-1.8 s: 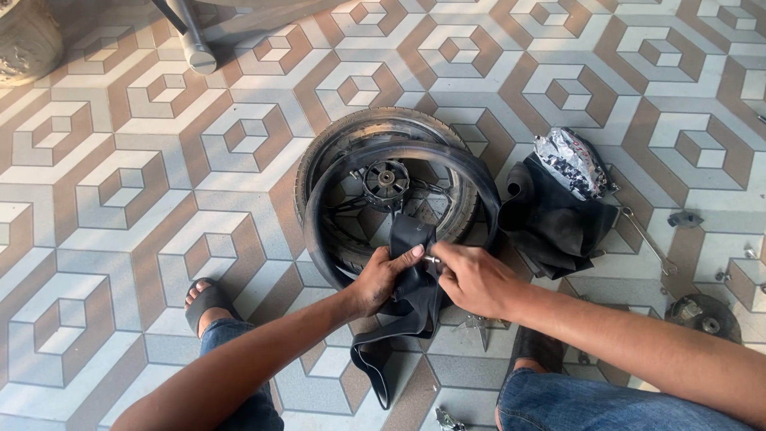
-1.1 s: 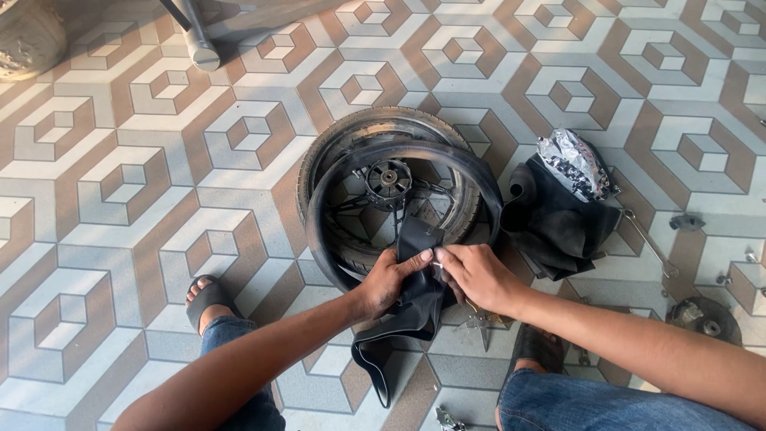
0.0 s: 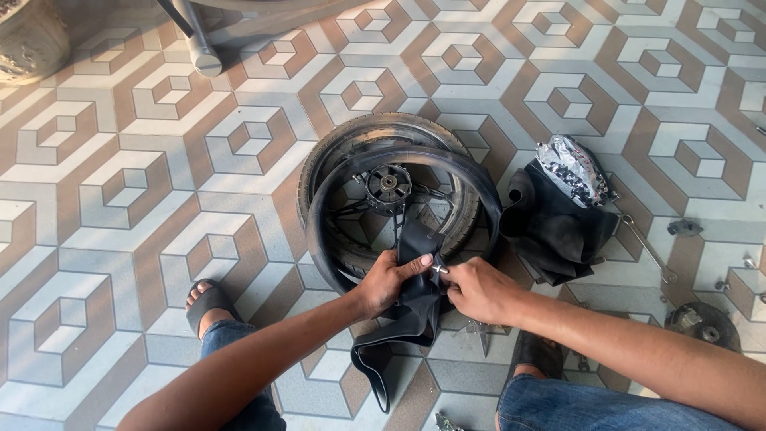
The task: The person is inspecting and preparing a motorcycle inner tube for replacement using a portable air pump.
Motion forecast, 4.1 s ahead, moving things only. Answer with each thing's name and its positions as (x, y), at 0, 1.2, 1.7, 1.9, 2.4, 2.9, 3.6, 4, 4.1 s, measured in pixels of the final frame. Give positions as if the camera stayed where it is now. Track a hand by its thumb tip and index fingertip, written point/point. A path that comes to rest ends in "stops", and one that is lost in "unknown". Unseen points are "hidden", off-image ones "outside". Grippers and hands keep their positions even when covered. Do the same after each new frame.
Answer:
left hand: (429, 260)/(423, 276) (430, 260)/(423, 278) (434, 266)/(425, 283) (432, 266)/(423, 283) (430, 258)/(424, 279) (429, 253)/(421, 278) (434, 255)/(422, 281) (448, 253)/(441, 276) (447, 253)/(442, 274)
right hand: (459, 287)/(448, 291) (456, 274)/(442, 276) (457, 287)/(440, 279) (451, 287)/(437, 283) (437, 281)/(437, 272) (430, 267)/(433, 266) (450, 233)/(441, 262) (435, 245)/(428, 263) (436, 246)/(430, 263)

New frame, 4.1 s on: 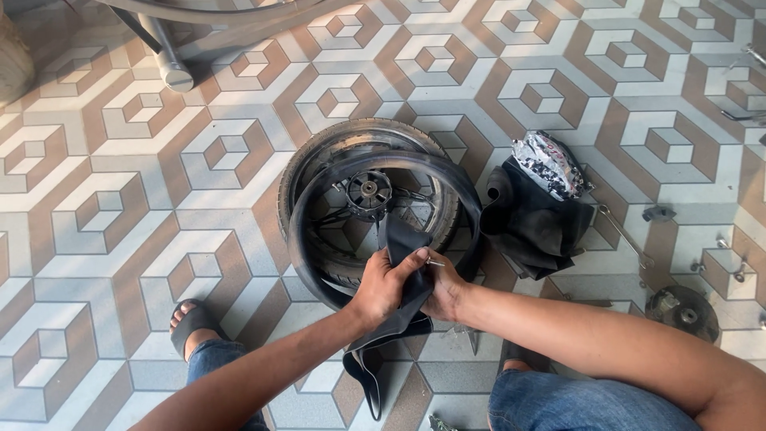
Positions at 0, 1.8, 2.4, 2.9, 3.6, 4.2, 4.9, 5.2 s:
flat black inner tube with valve: (407, 302) (367, 267) (438, 267) (434, 286) (402, 303) (401, 304) (398, 290) (407, 301)
small metal wrench: hidden (539, 312) (566, 287) (454, 264) (422, 250) (432, 272) (415, 256) (431, 264)
left hand: (424, 252)/(421, 272) (344, 232)/(342, 225) (426, 232)/(426, 248) (441, 237)/(427, 274) (410, 204)/(411, 237) (427, 256)/(405, 271) (401, 223)/(397, 265) (426, 251)/(405, 283)
right hand: (414, 244)/(409, 262) (549, 322)/(560, 318) (586, 301)/(574, 294) (466, 254)/(480, 254) (426, 237)/(428, 260) (443, 273)/(455, 279) (416, 265)/(416, 291) (436, 257)/(453, 255)

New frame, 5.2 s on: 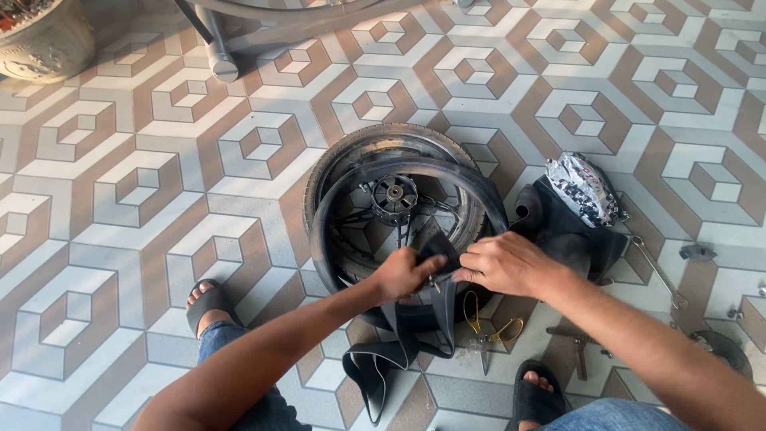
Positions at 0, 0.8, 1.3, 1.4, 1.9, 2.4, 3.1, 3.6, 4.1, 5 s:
flat black inner tube with valve: (419, 311) (414, 302) (413, 309) (414, 309) (417, 303) (423, 300) (389, 293) (396, 295) (409, 285) (401, 246)
small metal wrench: (448, 277) (437, 269) (443, 275) (442, 276) (441, 268) (443, 269) (529, 300) hidden hidden (620, 326)
left hand: (444, 263)/(419, 293) (432, 236)/(421, 264) (440, 271)/(418, 292) (431, 279)/(432, 272) (427, 270)/(428, 267) (435, 256)/(415, 277) (417, 236)/(411, 253) (426, 246)/(420, 255) (433, 247)/(430, 245) (377, 188)/(374, 185)
right hand: (453, 270)/(471, 271) (434, 274)/(433, 303) (444, 275)/(462, 262) (443, 274)/(464, 261) (434, 271)/(458, 276) (438, 271)/(459, 284) (540, 307)/(549, 308) (501, 290)/(497, 293) (464, 227)/(460, 223) (512, 310)/(512, 316)

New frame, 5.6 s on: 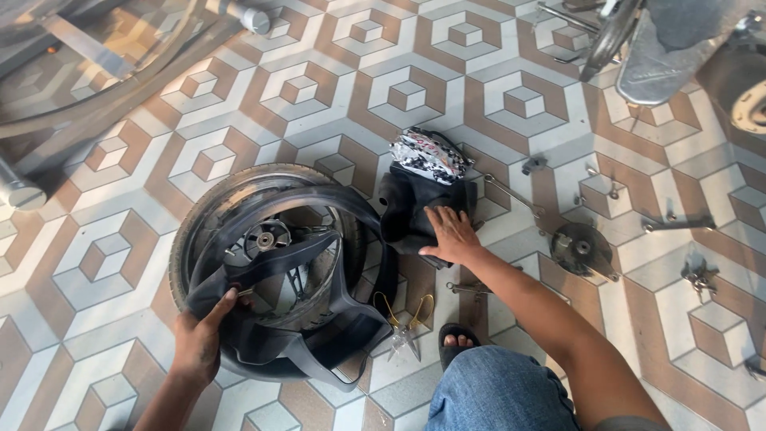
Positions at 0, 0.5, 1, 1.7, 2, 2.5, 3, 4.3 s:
flat black inner tube with valve: (269, 323) (281, 337) (285, 329) (298, 296) (300, 294) (293, 307) (292, 319) (263, 327)
bundle of black rubber sheets: (425, 213) (418, 244) (413, 247) (400, 269) stops
checkered foil packet: (429, 156) (429, 156) (429, 156) (512, 205) (507, 213) stops
black portable air pump: hidden (410, 161) (410, 161) (410, 161) (408, 150) (410, 173) (406, 205) (341, 325)
left hand: (230, 291)/(233, 287) (245, 297)/(246, 293) (257, 311)/(256, 308) (281, 326)/(273, 330) (283, 333)/(277, 330) (289, 341)/(278, 338) (269, 327)/(275, 315) (279, 347)/(276, 341)
right hand: (423, 250)/(429, 206) (394, 273)/(386, 260) (385, 267)/(382, 261) (475, 213)/(490, 203) (399, 180)/(397, 154) (406, 194)/(413, 179) (402, 233)/(420, 194) (358, 350)/(343, 298)

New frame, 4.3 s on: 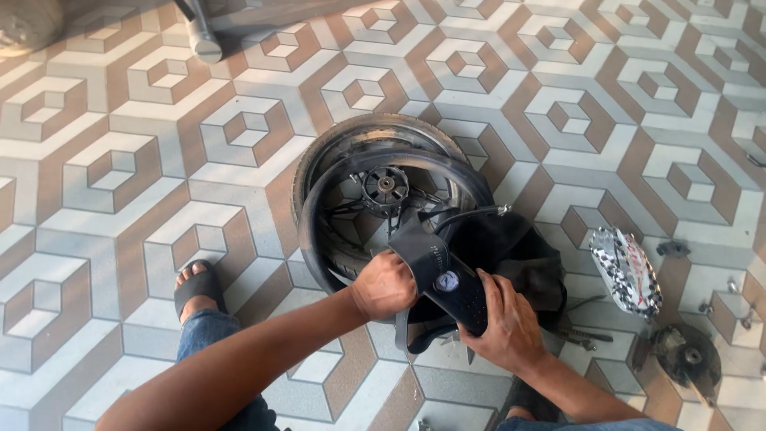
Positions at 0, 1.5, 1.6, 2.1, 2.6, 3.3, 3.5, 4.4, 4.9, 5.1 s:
flat black inner tube with valve: (416, 257) (417, 269) (418, 270) (414, 274) (408, 275) (408, 281) (409, 280) (417, 274) stops
black portable air pump: (456, 293) (465, 313) (464, 314) (433, 368) (432, 380) (435, 384) (437, 386) (443, 404) (433, 401) (430, 400)
left hand: (421, 282)/(424, 275) (433, 289)/(432, 277) (434, 292)/(432, 281) (421, 288)/(415, 275) (409, 315)/(406, 291) (431, 330)/(426, 301) (427, 322)/(421, 296) (440, 297)/(428, 288) (439, 298)/(428, 286) (433, 297)/(424, 283)
right hand: (466, 323)/(484, 271) (457, 333)/(484, 287) (455, 336)/(480, 287) (447, 380)/(434, 335) (440, 397)/(431, 352) (437, 299)/(423, 286) (445, 293)/(434, 292) (443, 292)/(441, 284) (440, 298)/(442, 291) (437, 294)/(439, 290)

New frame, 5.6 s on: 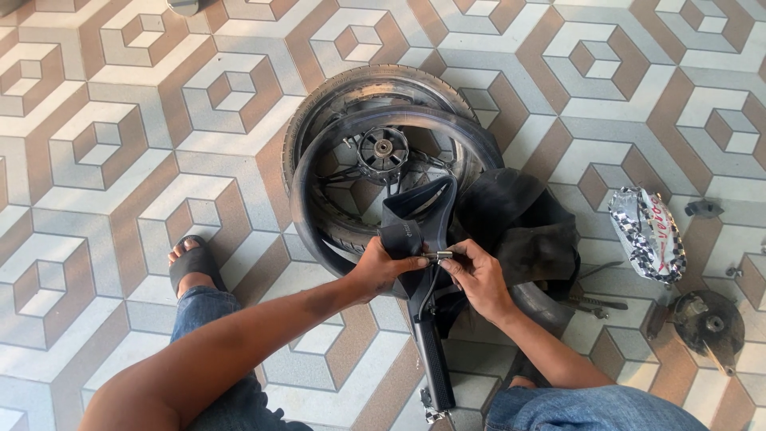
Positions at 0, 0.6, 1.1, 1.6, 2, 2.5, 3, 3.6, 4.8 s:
flat black inner tube with valve: (413, 237) (414, 242) (414, 240) (415, 240) (414, 239) (416, 240) (422, 244) (398, 240) (389, 239)
black portable air pump: (433, 364) (429, 364) (427, 364) (430, 367) (433, 365) (429, 362) (427, 358) (453, 313) (452, 321)
left hand: (432, 264)/(426, 248) (435, 275)/(430, 257) (437, 271)/(433, 257) (444, 270)/(430, 259) (443, 262)/(427, 258) (444, 267)/(425, 256) (436, 284)/(434, 269) (383, 211)/(379, 205) (384, 207)/(380, 202)
right hand: (444, 260)/(445, 253) (441, 269)/(441, 255) (436, 271)/(435, 259) (439, 268)/(436, 246) (426, 272)/(425, 251) (425, 302)/(437, 282) (411, 349)/(427, 305) (428, 313)/(452, 265) (431, 305)/(444, 268)

